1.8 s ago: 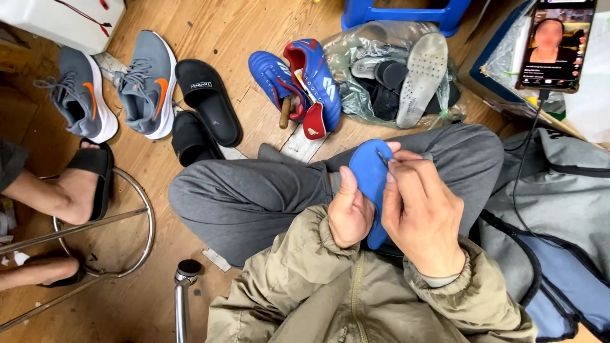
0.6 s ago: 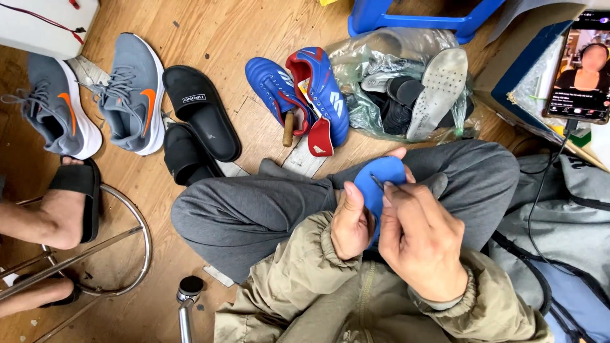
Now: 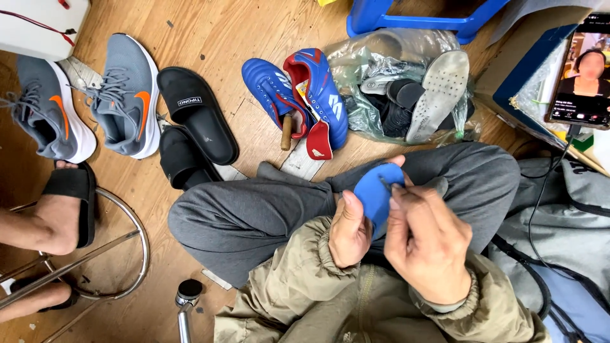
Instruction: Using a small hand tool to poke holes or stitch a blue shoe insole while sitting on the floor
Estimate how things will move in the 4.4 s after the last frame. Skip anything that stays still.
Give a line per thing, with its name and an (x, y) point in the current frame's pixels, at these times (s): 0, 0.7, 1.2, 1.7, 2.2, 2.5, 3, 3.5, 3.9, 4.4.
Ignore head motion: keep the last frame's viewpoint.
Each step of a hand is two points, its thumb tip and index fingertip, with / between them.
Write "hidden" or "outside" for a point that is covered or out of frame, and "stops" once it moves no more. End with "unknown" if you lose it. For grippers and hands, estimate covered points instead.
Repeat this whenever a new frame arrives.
blue shoe insole: (376, 198) (378, 199) (375, 199) (379, 200) (380, 211) (353, 202) (347, 220) (386, 223) (400, 210) (397, 175)
awl with wooden handle: (387, 187) (383, 194) (382, 191) (396, 183) (417, 188) (431, 212) (456, 260) (500, 239) (509, 203) (431, 199)
left hand: (345, 191)/(386, 178) (352, 193)/(403, 169) (348, 193)/(401, 170) (352, 192)/(400, 167) (349, 197)/(397, 171) (291, 181)/(347, 135) (251, 229)/(292, 176) (322, 240)/(307, 204) (330, 251)/(356, 210) (360, 241)/(371, 172)
right hand: (398, 202)/(396, 192) (393, 204)/(392, 195) (390, 203)/(391, 194) (401, 196)/(401, 186) (425, 200)/(416, 193) (438, 219)/(429, 216) (448, 232)/(437, 227) (487, 208)/(467, 204) (492, 172)/(477, 167) (442, 199)/(439, 187)

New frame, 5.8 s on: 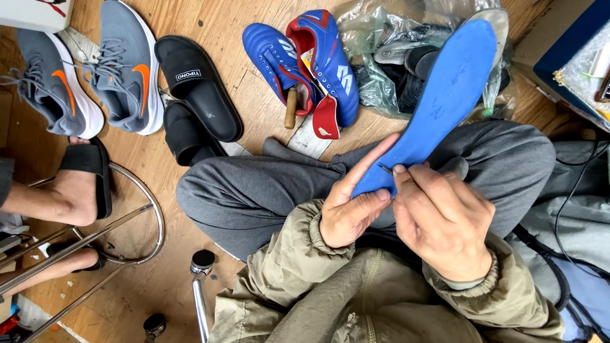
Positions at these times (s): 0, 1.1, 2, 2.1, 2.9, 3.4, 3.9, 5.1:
blue shoe insole: (437, 116) (426, 121) (438, 116) (432, 123) (439, 120) (433, 126) (436, 129) (437, 123)
awl with wooden handle: (388, 169) (391, 167) (387, 175) (401, 166) (390, 176) (396, 170) (399, 169) (386, 179)
right hand: (403, 179)/(399, 173) (400, 178)/(401, 174) (401, 184)/(400, 180) (408, 177)/(408, 173) (406, 178)/(404, 177) (404, 184)/(402, 176) (405, 193)/(406, 179) (401, 200)/(397, 188)

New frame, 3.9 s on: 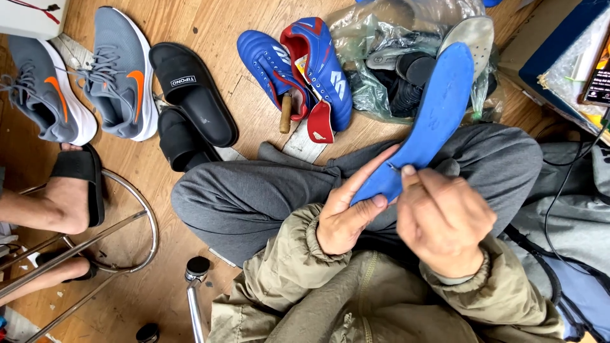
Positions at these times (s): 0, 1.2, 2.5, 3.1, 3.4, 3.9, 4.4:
awl with wooden handle: (396, 169) (383, 179) (375, 183) (371, 186) (370, 188) (380, 182) (394, 172)
left hand: (389, 200)/(391, 151) (389, 196)/(399, 147) (389, 197)/(398, 146) (377, 215)/(400, 143) (375, 217)/(396, 143) (382, 214)/(395, 142) (383, 212)/(392, 150)
right hand: (401, 192)/(402, 179) (397, 199)/(393, 187) (394, 206)/(389, 194) (391, 208)/(388, 195) (391, 208)/(386, 195) (400, 198)/(395, 188) (406, 192)/(400, 179)

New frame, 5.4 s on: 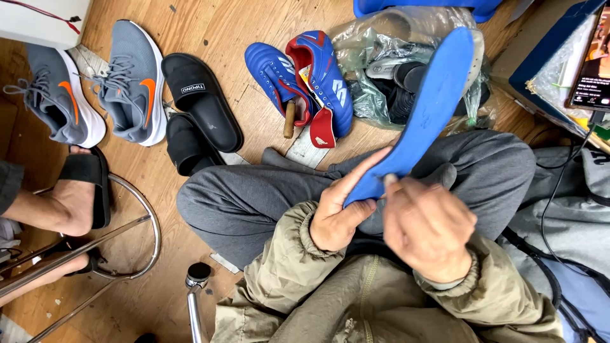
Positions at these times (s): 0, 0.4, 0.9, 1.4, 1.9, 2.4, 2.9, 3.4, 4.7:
blue shoe insole: (425, 124) (422, 124) (423, 123) (420, 128) (422, 123) (418, 129) (429, 122) (427, 123) (431, 144)
awl with wooden handle: (380, 178) (378, 177) (389, 171) (403, 161) (387, 172) (393, 166) (384, 170) (381, 171) (380, 195)
left hand: (375, 209)/(384, 152) (378, 208)/(381, 156) (379, 206)/(382, 156) (380, 206)/(384, 156) (378, 208)/(381, 158) (376, 209)/(377, 157) (376, 210)/(376, 158) (377, 208)/(379, 153) (378, 229)/(379, 174)
right hand: (393, 194)/(392, 187) (390, 199)/(390, 188) (401, 189)/(398, 179) (406, 184)/(405, 174) (402, 183)/(396, 175) (403, 183)/(398, 171) (397, 184)/(390, 176) (395, 183)/(387, 177) (397, 204)/(387, 199)

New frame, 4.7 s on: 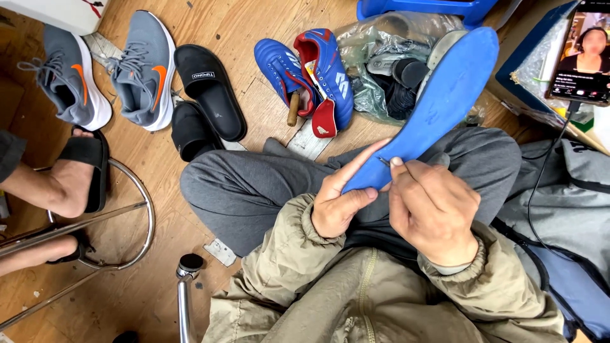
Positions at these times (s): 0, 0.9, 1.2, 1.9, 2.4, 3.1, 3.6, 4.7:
blue shoe insole: (433, 114) (411, 143) (409, 143) (388, 137) (385, 121) (411, 103) (406, 106) (405, 103)
awl with wooden handle: (385, 162) (378, 191) (370, 198) (358, 180) (358, 168) (382, 137) (385, 138) (381, 141)
left hand: (381, 197)/(384, 145) (368, 222)/(369, 171) (363, 222)/(361, 174) (356, 212)/(349, 164) (355, 200)/(349, 156) (370, 175)/(369, 132) (373, 169)/(372, 126) (368, 171)/(374, 129)
right hand: (401, 170)/(391, 167) (392, 201)/(383, 197) (385, 204)/(377, 202) (371, 187)/(365, 183) (370, 173)/(367, 170) (395, 148)/(389, 143) (392, 152)/(389, 150) (391, 153)/(385, 151)

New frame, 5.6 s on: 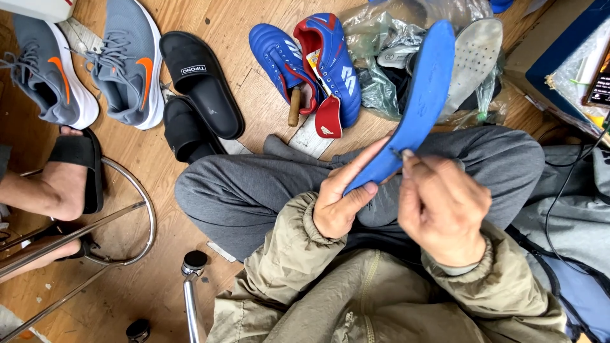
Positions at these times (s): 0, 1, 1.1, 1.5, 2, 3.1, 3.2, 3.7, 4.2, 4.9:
blue shoe insole: (419, 114) (426, 113) (426, 113) (424, 112) (422, 114) (421, 112) (422, 111) (442, 110) (485, 116) (494, 117)
awl with wooden handle: (397, 154) (407, 154) (400, 150) (374, 166) (391, 154) (383, 160) (374, 167) (388, 168) (419, 170) (445, 156)
left hand: (378, 187)/(382, 142) (377, 189)/(383, 140) (378, 188)/(383, 139) (375, 185)/(378, 138) (379, 187)/(382, 135) (377, 191)/(381, 139) (379, 192)/(383, 138) (393, 191)/(400, 137) (418, 196)/(436, 139) (434, 185)/(449, 138)
right hand: (408, 170)/(401, 164) (420, 165)/(416, 158) (413, 166)/(407, 158) (392, 183)/(387, 175) (401, 167)/(395, 168) (398, 177)/(392, 169) (394, 186)/(386, 176) (406, 190)/(398, 179) (435, 192)/(430, 181) (455, 179)/(444, 172)

